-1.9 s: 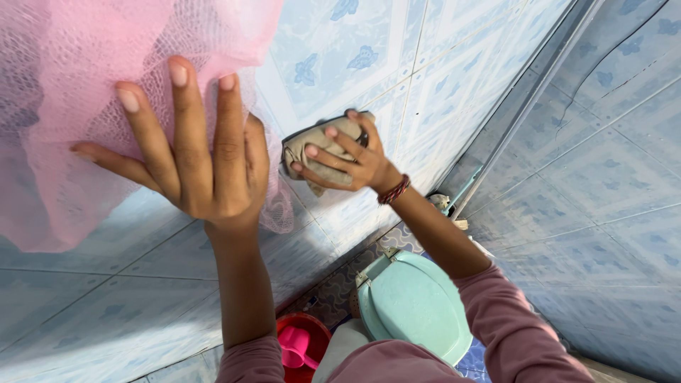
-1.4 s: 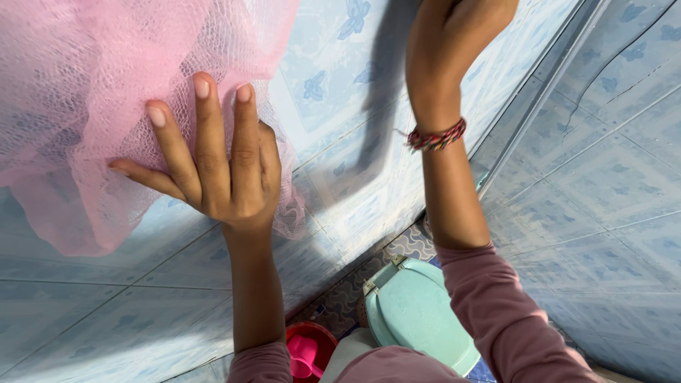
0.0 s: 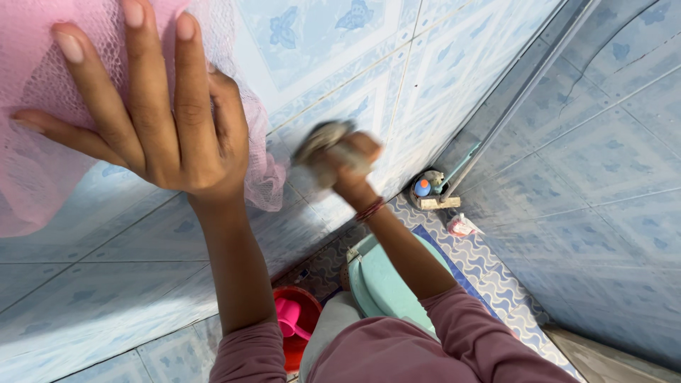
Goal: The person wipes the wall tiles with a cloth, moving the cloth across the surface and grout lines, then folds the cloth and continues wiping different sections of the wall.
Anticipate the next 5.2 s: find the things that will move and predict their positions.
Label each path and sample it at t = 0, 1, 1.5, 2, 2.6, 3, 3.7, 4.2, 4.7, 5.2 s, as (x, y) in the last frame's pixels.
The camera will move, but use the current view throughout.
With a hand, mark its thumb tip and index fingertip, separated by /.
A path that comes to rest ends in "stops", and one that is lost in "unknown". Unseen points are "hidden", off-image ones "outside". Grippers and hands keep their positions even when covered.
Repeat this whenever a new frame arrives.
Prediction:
beige cleaning cloth: (332, 152) (318, 186) (373, 139) (319, 176) (354, 145) (355, 167) (482, 237) (547, 335) outside outside
pink mesh net: (112, 90) (126, 104) (120, 97) (134, 86) (131, 74) (143, 47) (212, 47) stops
left hand: (165, 56)/(189, 20) (177, 67)/(198, 27) (178, 62)/(197, 15) (179, 63)/(202, 19) (184, 57)/(204, 16) (189, 58)/(195, 12) (411, 180)/(427, 175) (553, 336)/(547, 300) (560, 382)/(543, 349) outside/(511, 342)
right hand: (326, 145)/(331, 140) (302, 181)/(307, 179) (364, 148)/(373, 137) (305, 185)/(306, 180) (338, 162)/(352, 142) (344, 176)/(350, 162) (481, 235)/(496, 223) (559, 330)/(557, 313) outside outside

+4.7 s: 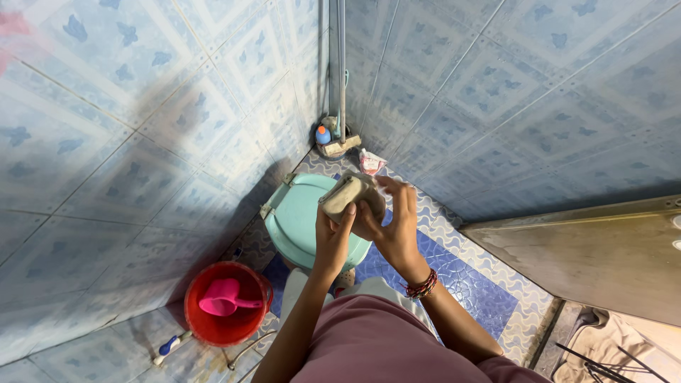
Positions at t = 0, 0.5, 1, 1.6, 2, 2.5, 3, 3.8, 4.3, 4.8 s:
beige cleaning cloth: (355, 202) (334, 210) (351, 243) (442, 273) (514, 267) (522, 246) (492, 239) (263, 122) outside outside
left hand: (351, 207)/(344, 191) (336, 219)/(321, 196) (347, 240)/(336, 219) (447, 262)/(437, 243) (518, 254)/(513, 242) (521, 234)/(512, 216) (492, 233)/(479, 226) (143, 87)/(110, 64) (87, 3)/outside (93, 10)/outside
right hand: (361, 204)/(378, 179) (342, 224)/(345, 206) (367, 242)/(380, 225) (457, 259)/(457, 239) (540, 249)/(513, 240) (530, 240)/(510, 223) (499, 216)/(471, 218) (258, 117)/(262, 108) outside outside

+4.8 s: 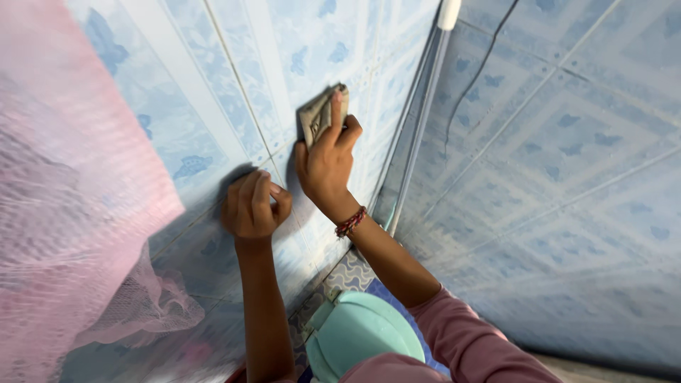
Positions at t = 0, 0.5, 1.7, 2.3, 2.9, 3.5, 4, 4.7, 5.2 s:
beige cleaning cloth: (323, 115) (309, 119) (316, 27) outside outside (262, 7) outside outside outside
left hand: (266, 182)/(263, 173) (278, 156)/(275, 146) (283, 160)/(277, 144) (278, 161)/(274, 143) (273, 163)/(274, 143) (279, 175)/(272, 150) (280, 163)/(271, 155) (283, 174)/(275, 157) (278, 171)/(273, 156)
right hand: (306, 140)/(344, 99) (278, 151)/(328, 110) (319, 29)/outside (231, 20)/outside outside (234, 13)/outside outside outside outside

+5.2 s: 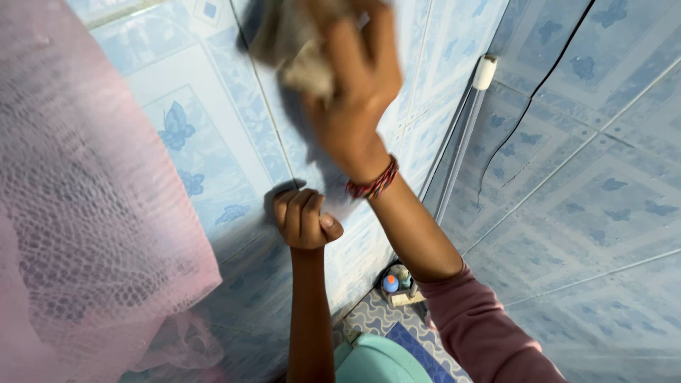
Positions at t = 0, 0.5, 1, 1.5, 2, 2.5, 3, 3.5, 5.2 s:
beige cleaning cloth: (298, 45) (373, 54) outside outside outside outside outside (315, 131) (378, 84)
left hand: (322, 213)/(318, 197) (319, 205)/(315, 191) (318, 208)/(310, 192) (324, 201)/(317, 184) (323, 196)/(315, 183) (330, 187)/(316, 180) (320, 197)/(316, 182) (317, 200)/(317, 179) (311, 207)/(312, 196)
right hand: (295, 47)/(319, 16) (351, 58)/(374, 35) outside outside outside outside outside (298, 123)/(302, 109) (360, 93)/(403, 67)

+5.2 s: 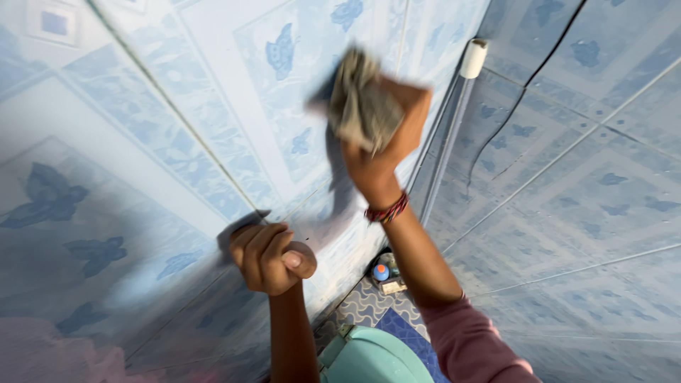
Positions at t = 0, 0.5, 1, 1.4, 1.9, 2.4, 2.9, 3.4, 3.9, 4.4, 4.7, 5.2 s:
beige cleaning cloth: (362, 101) (394, 76) (412, 69) (301, 202) (317, 223) (302, 228) (325, 243) (330, 214) (352, 196) (372, 184) (351, 161) (374, 190)
left hand: (285, 252)/(287, 232) (285, 254)/(286, 232) (281, 268)/(281, 240) (257, 286)/(256, 271) (250, 284)/(249, 275) (251, 281)/(249, 275) (243, 283)/(239, 277) (240, 279)/(236, 273) (237, 279)/(234, 272) (236, 276)/(234, 270) (236, 273)/(235, 267) (227, 282)/(227, 275)
right hand: (340, 112)/(392, 81) (377, 79)/(426, 59) (395, 75)/(433, 54) (280, 197)/(312, 177) (302, 223)/(329, 213) (299, 237)/(320, 222) (311, 242)/(333, 235) (320, 214)/(338, 204) (346, 193)/(365, 188) (371, 176)/(383, 169) (349, 160)/(373, 147) (371, 189)/(391, 184)

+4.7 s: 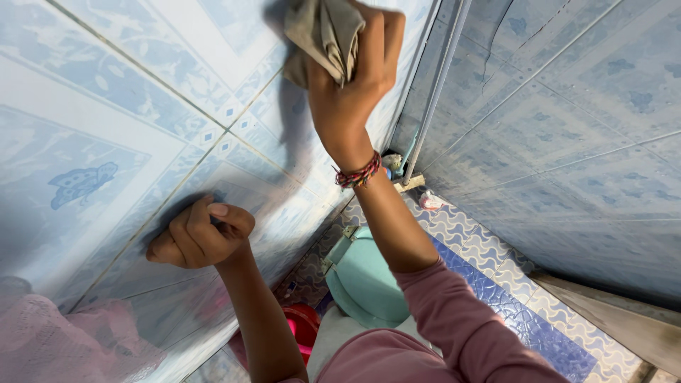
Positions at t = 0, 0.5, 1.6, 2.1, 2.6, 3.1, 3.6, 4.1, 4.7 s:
beige cleaning cloth: (321, 37) (365, 91) (307, 122) (355, 129) (230, 149) (308, 167) (172, 199) (267, 198) (200, 244)
left hand: (207, 209)/(208, 203) (198, 220)/(200, 213) (205, 210)/(207, 206) (213, 203)/(214, 200) (221, 241)/(224, 231) (225, 268)/(179, 274) (204, 282)/(160, 282) (202, 282)/(157, 283) (202, 291)/(154, 287)
right hand: (320, 38)/(349, 7) (361, 90)/(385, 80) (289, 129)/(314, 114) (355, 125)/(376, 119) (248, 180)/(269, 147) (293, 175)/(316, 157) (186, 211)/(201, 183) (258, 202)/(273, 190) (202, 256)/(206, 242)

